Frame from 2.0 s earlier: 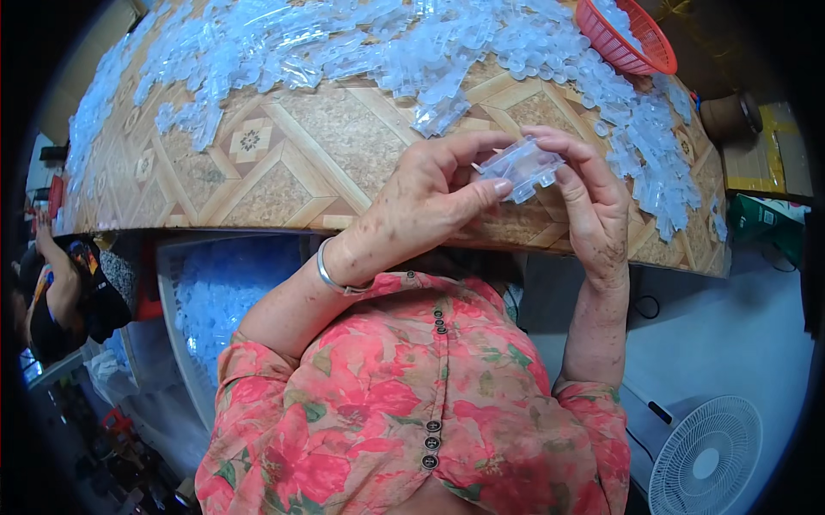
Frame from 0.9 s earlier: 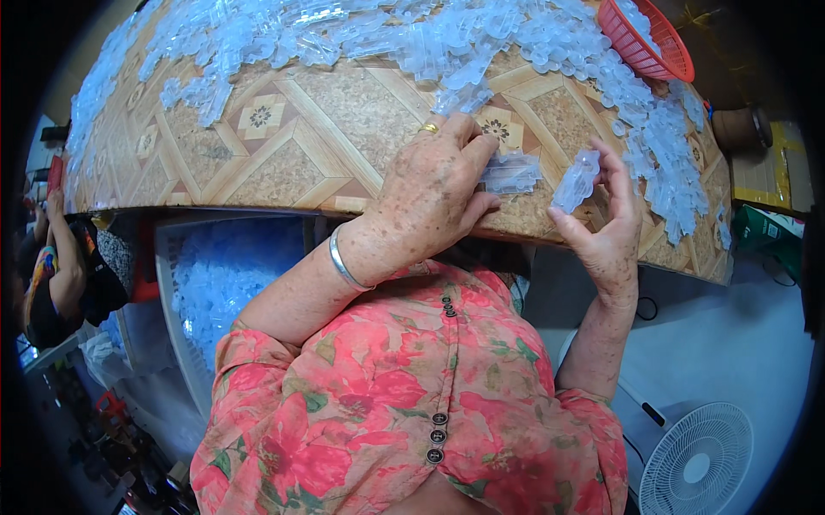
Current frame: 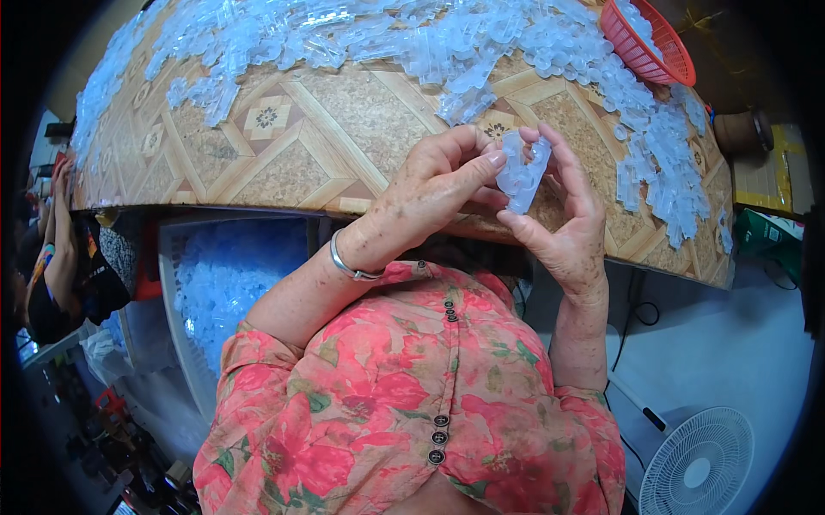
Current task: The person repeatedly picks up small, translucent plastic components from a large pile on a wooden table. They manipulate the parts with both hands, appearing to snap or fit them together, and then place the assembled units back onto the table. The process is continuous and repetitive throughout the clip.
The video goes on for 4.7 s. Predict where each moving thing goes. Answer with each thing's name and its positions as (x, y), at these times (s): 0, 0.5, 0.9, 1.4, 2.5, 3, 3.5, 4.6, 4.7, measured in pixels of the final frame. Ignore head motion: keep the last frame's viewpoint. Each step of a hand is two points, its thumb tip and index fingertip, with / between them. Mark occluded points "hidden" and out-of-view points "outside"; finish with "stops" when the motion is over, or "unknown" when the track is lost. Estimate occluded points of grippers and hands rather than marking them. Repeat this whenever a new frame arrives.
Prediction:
translucent plastic shell half: (528, 178) (578, 181) (591, 170) (573, 181) (556, 171) stops
translucent plastic shell half: (512, 161) (512, 158) (505, 175) stops
translucent plastic shell half: hidden hidden hidden hidden outside (506, 116) (546, 151) (547, 125) (549, 124)
left hand: (502, 158)/(501, 166) (488, 139)/(509, 126) (503, 179)/(511, 155) (493, 197)/(506, 134) (423, 23)/outside (502, 103)/(520, 106) (521, 145)/(540, 163) (450, 20)/outside (449, 23)/outside
right hand: (497, 215)/(538, 126) (595, 208)/(568, 130) (605, 171)/(591, 138) (561, 199)/(570, 139) (547, 192)/(553, 147) (511, 188)/(548, 124) (544, 181)/(560, 142) (550, 147)/(558, 123) (550, 146)/(558, 123)

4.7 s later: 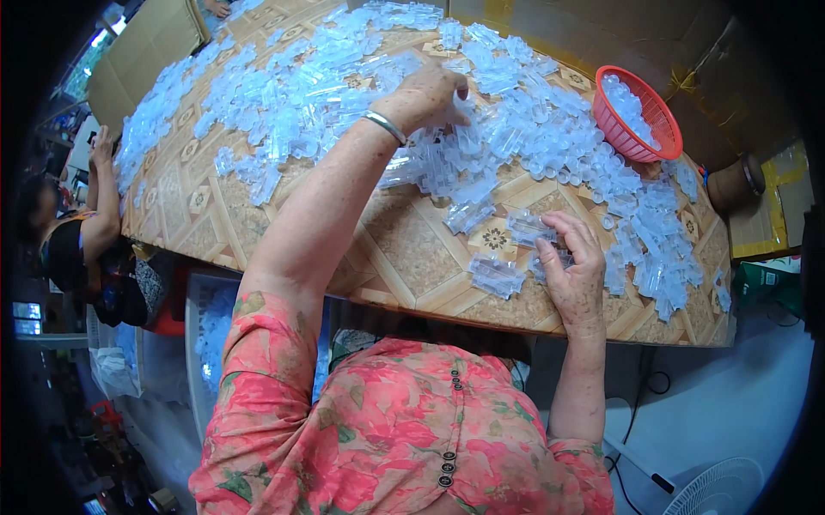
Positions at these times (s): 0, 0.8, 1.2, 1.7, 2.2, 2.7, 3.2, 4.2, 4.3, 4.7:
translucent plastic shell half: (495, 274) (495, 274) (495, 274) hidden hidden hidden (494, 273) (494, 252) (494, 253) (512, 263)
translucent plastic shell half: (459, 109) (421, 187) (532, 228) (553, 247) (563, 280) (596, 279) (607, 280) (536, 276) (541, 271) (558, 275)
left hand: (457, 125)/(459, 93) (422, 150)/(419, 147) (506, 197)/(506, 221) (527, 235)/(526, 256) (558, 301)/(563, 309) (541, 313)/(542, 309) (482, 280)/(484, 240) (490, 268)/(481, 238) (492, 266)/(484, 240) (495, 262)/(504, 251)
right hand: (540, 242)/(547, 219) (547, 235)/(556, 207) (538, 252)/(549, 220) (574, 251)/(562, 220) (617, 308)/(556, 221) (632, 313)/(561, 232) (638, 309)/(584, 242) (523, 302)/(544, 236) (534, 298)/(544, 233) (568, 305)/(551, 233)

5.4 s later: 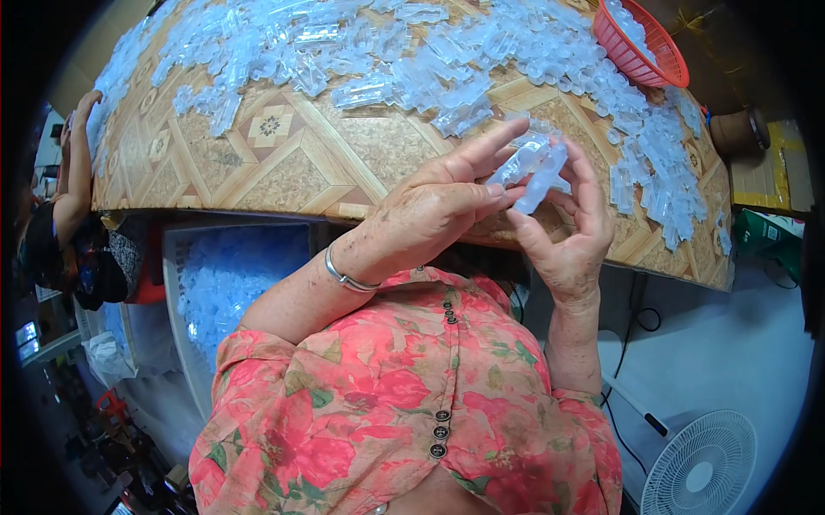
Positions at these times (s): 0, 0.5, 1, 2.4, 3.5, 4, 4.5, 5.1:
translucent plastic shell half: (518, 164) (518, 174) (518, 178) (513, 181) (514, 182) (476, 184) (476, 177) (480, 177)
translucent plastic shell half: (541, 178) (523, 179) (521, 182) (517, 184) (517, 183) (476, 184) (476, 177) (480, 177)
left hand: (509, 191)/(527, 129) (510, 173)/(525, 131) (507, 181)/(526, 137) (503, 184)/(527, 143) (511, 220)/(533, 136) (463, 198)/(480, 160) (466, 197)/(476, 158) (477, 200)/(479, 146)
right hand: (509, 208)/(565, 138) (496, 209)/(547, 140) (493, 207)/(547, 141) (484, 211)/(543, 149) (481, 214)/(552, 147) (490, 202)/(506, 171) (584, 154)/(596, 128) (587, 139)/(583, 130)

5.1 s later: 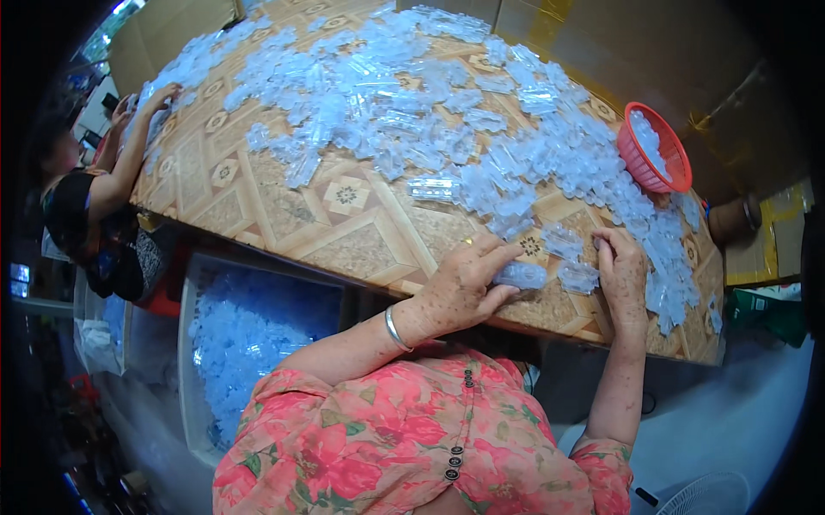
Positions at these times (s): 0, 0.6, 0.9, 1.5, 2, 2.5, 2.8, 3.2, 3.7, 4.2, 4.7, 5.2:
translucent plastic shell half: (518, 274) (520, 273) (516, 274) (522, 272) (517, 283) (520, 284) (467, 290) hidden hidden hidden hidden hidden
translucent plastic shell half: (518, 274) (520, 273) (516, 274) (522, 272) (517, 283) (520, 284) (467, 290) hidden hidden hidden hidden hidden
translucent plastic shell half: hidden hidden hidden hidden hidden hidden hidden hidden (470, 181) (482, 188) (553, 283) (568, 289)
left hand: (512, 292)/(521, 249) (514, 289)/(520, 251) (514, 290)/(520, 259) (516, 290)/(512, 246) (521, 280)/(521, 268) (520, 281)/(521, 268) (462, 289)/(466, 278) (361, 278)/(357, 238) (472, 201)/(474, 152) (492, 163)/(488, 164) (558, 240)/(530, 285) (553, 275)/(562, 286)
right hand: (603, 244)/(600, 236) (560, 272)/(563, 253) (531, 283)/(534, 263) (542, 275)/(542, 254) (532, 272)/(526, 278) (526, 274)/(527, 278) (527, 283)/(526, 270) (520, 292)/(518, 281) (522, 306)/(518, 291) (524, 315)/(518, 296) (539, 312)/(565, 248) (537, 312)/(587, 264)

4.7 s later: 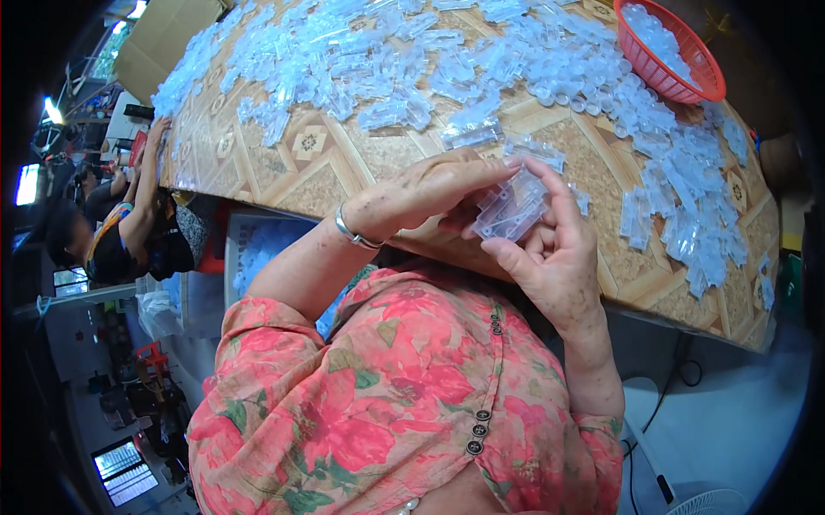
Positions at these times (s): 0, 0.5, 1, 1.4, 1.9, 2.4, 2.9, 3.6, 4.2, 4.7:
translucent plastic shell half: (577, 201) (577, 201) (577, 201) (577, 201) (560, 196) (552, 198) (516, 199) (513, 201) (507, 203) (505, 201)
translucent plastic shell half: (511, 206) (534, 215) (484, 184) (484, 175) (482, 178) (482, 182) (510, 194) (510, 198) (504, 200) (503, 198)
left hand: (502, 151)/(486, 210) (498, 195)/(532, 212) (446, 168)/(493, 171) (450, 162)/(495, 159) (454, 169)/(496, 160) (460, 180)/(499, 160) (481, 205)/(519, 166) stops
right hand: (491, 242)/(531, 163) (494, 243)/(563, 183) (559, 225)/(603, 194) (550, 215)/(593, 195) (549, 238)/(578, 200) (521, 229)/(574, 172) (491, 233)/(539, 163) (494, 230)/(536, 163) (487, 229)/(534, 169) (478, 226)/(537, 166)

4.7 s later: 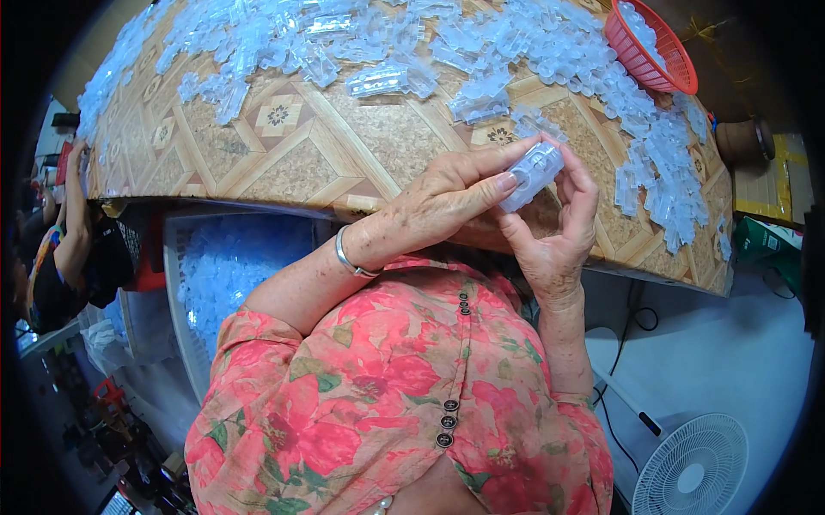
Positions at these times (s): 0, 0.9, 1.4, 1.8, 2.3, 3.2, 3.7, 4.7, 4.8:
translucent plastic shell half: (531, 178) (511, 180) (509, 180) (524, 161) (530, 178) (535, 185) (531, 185) (499, 186) (500, 185)
translucent plastic shell half: (528, 175) (511, 180) (510, 179) (524, 160) (529, 179) (525, 175) (528, 182) (502, 185) (502, 184)
left hand: (516, 184)/(538, 143) (495, 194)/(509, 153) (497, 191)/(505, 146) (512, 183)/(510, 137) (526, 213)/(539, 146) (507, 167)/(529, 138) (513, 185)/(534, 144) (485, 195)/(500, 167) (485, 196)/(499, 167)
right hand: (494, 203)/(561, 145) (518, 202)/(535, 169) (513, 200)/(531, 163) (489, 192)/(564, 129) (473, 203)/(565, 134) (499, 214)/(561, 147) (493, 211)/(558, 150) (512, 206)/(524, 171) (521, 201)/(533, 161)

